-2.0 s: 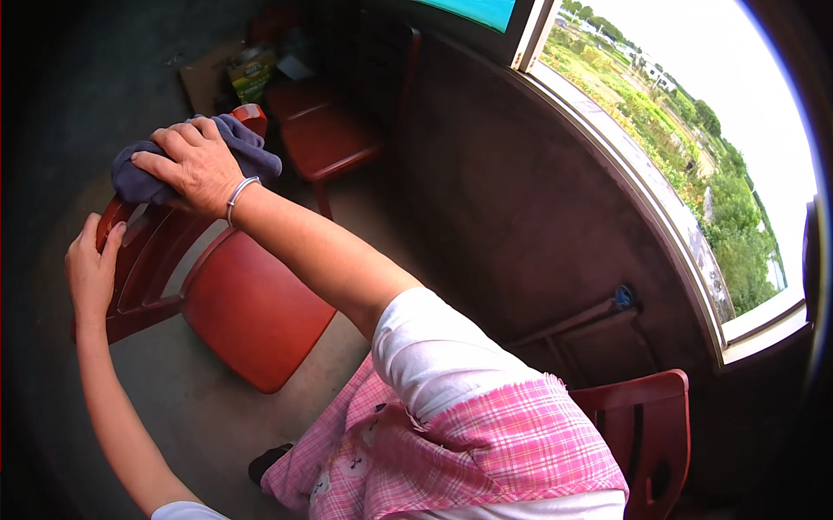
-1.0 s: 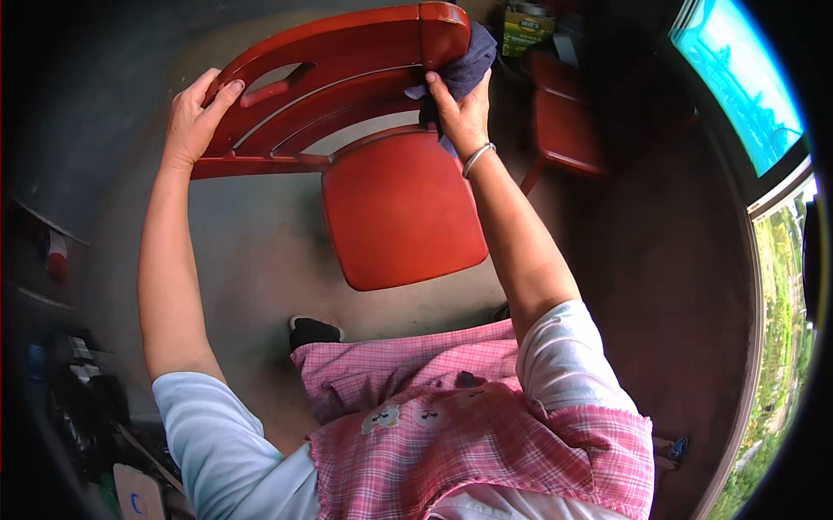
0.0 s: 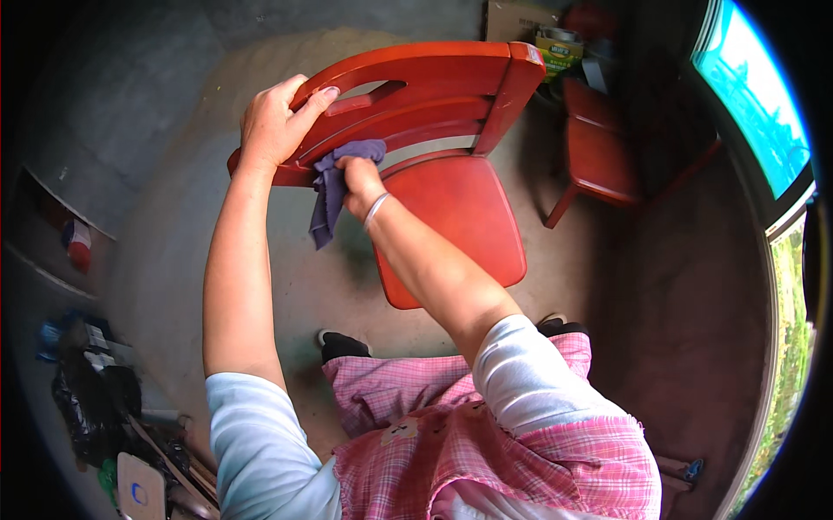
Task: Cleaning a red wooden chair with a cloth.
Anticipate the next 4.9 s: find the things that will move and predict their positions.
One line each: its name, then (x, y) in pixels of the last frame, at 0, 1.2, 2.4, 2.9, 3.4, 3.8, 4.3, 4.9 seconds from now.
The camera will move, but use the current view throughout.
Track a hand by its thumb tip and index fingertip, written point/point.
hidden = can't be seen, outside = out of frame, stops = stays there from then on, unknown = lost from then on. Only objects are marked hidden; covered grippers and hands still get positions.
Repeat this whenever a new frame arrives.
red wooden chair: (423, 162) (381, 147) (434, 170) (479, 166) (488, 166) (476, 163) (474, 175) (454, 182)
purple-blue cloth: (338, 179) (333, 178) (384, 132) (533, 138) (497, 118) (563, 68) (440, 89) (419, 115)
left hand: (332, 90)/(311, 97) (295, 96)/(274, 110) (390, 84)/(355, 89) (466, 76)/(430, 74) (479, 71)/(439, 71) (483, 63)/(437, 70) (444, 23)/(425, 11) (414, 99)/(397, 58)
right hand: (338, 159)/(338, 153) (354, 188)/(355, 163) (397, 150)/(387, 114) (538, 161)/(532, 136) (478, 146)/(517, 111) (561, 107)/(582, 71) (425, 108)/(435, 59) (489, 82)/(508, 61)

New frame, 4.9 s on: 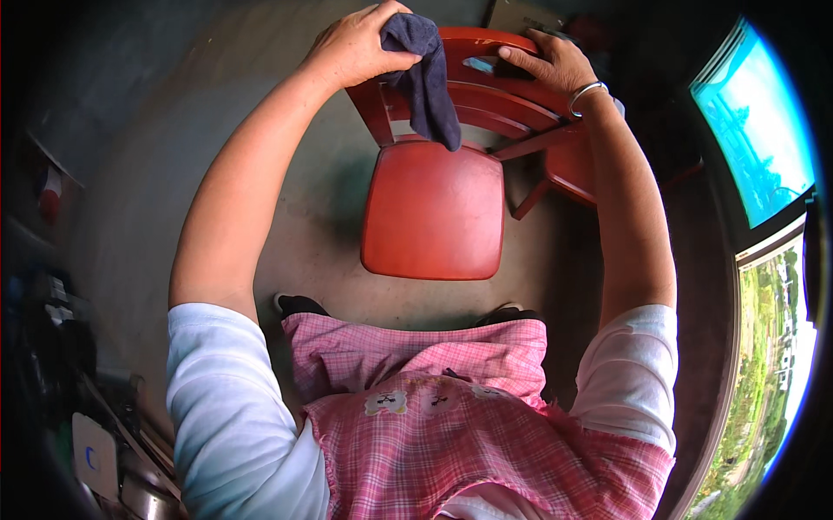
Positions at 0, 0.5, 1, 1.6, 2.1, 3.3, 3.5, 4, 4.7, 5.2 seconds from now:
red wooden chair: (445, 146) (433, 160) (446, 166) (415, 158) (424, 159) (435, 147) (434, 148) (428, 152) (443, 141) (433, 106)
purple-blue cloth: (424, 71) (336, 59) (394, 130) (468, 148) (456, 144) (456, 193) (450, 190) (437, 187) (434, 217) (456, 173)
left hand: (423, 56)/(415, 14) (333, 42)/(321, 11) (361, 101)/(371, 106) (491, 146)/(466, 129) (433, 125)/(442, 121) (446, 214)/(448, 193) (436, 207)/(434, 179) (442, 200)/(439, 171) (436, 257)/(440, 225) (457, 175)/(446, 154)
right hand: (499, 54)/(520, 42) (429, 30)/(465, 25) (473, 27)/(484, 33) (479, 28)/(486, 34) (473, 29)/(483, 34) (513, 35)/(515, 36) (513, 31)/(519, 37) (520, 34)/(518, 29) (504, 26)/(513, 38) (471, 21)/(486, 21)

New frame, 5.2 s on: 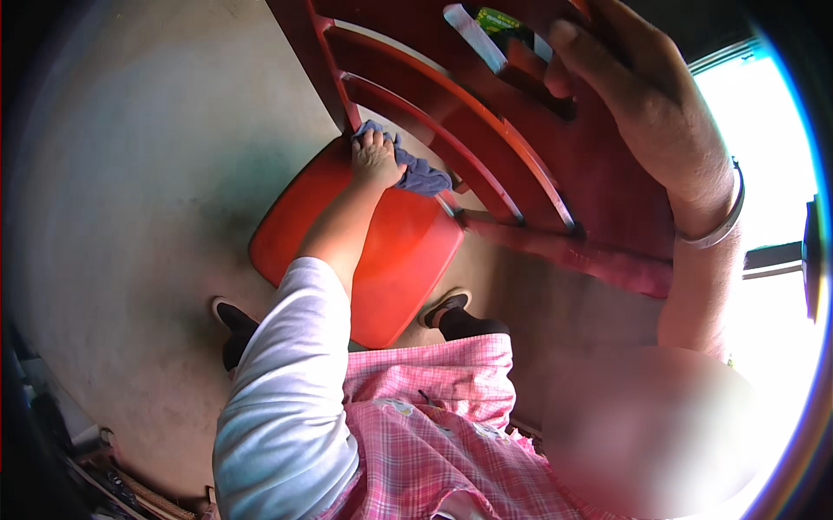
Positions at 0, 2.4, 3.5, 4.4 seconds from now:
red wooden chair: (429, 175) (388, 210) (399, 178) (435, 221)
purple-blue cloth: (401, 162) (372, 295) (353, 131) (391, 275)
left hand: (403, 166)/(388, 138) (391, 337)/(397, 298) (364, 123)/(349, 113) (399, 286)/(396, 273)
right hand: (561, 21)/(561, 17) (529, 6)/outside (554, 21)/(548, 20) (508, 7)/outside

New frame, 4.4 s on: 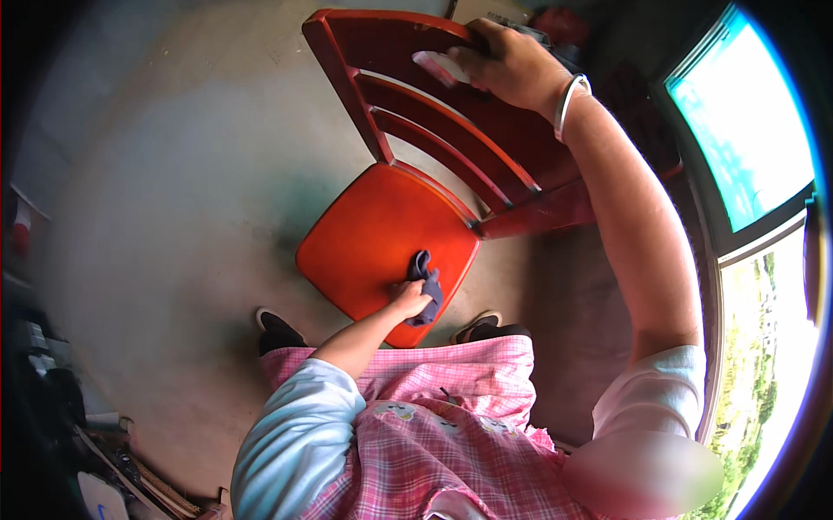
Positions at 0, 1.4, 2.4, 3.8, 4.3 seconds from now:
red wooden chair: (436, 188) (480, 252) (412, 192) (405, 150) (416, 155)
purple-blue cloth: (424, 286) (569, 64) (428, 216) (393, 154) (400, 51)
left hand: (431, 294)/(429, 285) (585, 253)/(597, 199) outside (334, 9)/(329, 8) (342, 30)/(337, 27)
right hand: (454, 50)/(468, 37) (643, 64)/(627, 49) (422, 228)/(441, 194) (395, 163)/(398, 138) (389, 71)/(407, 32)

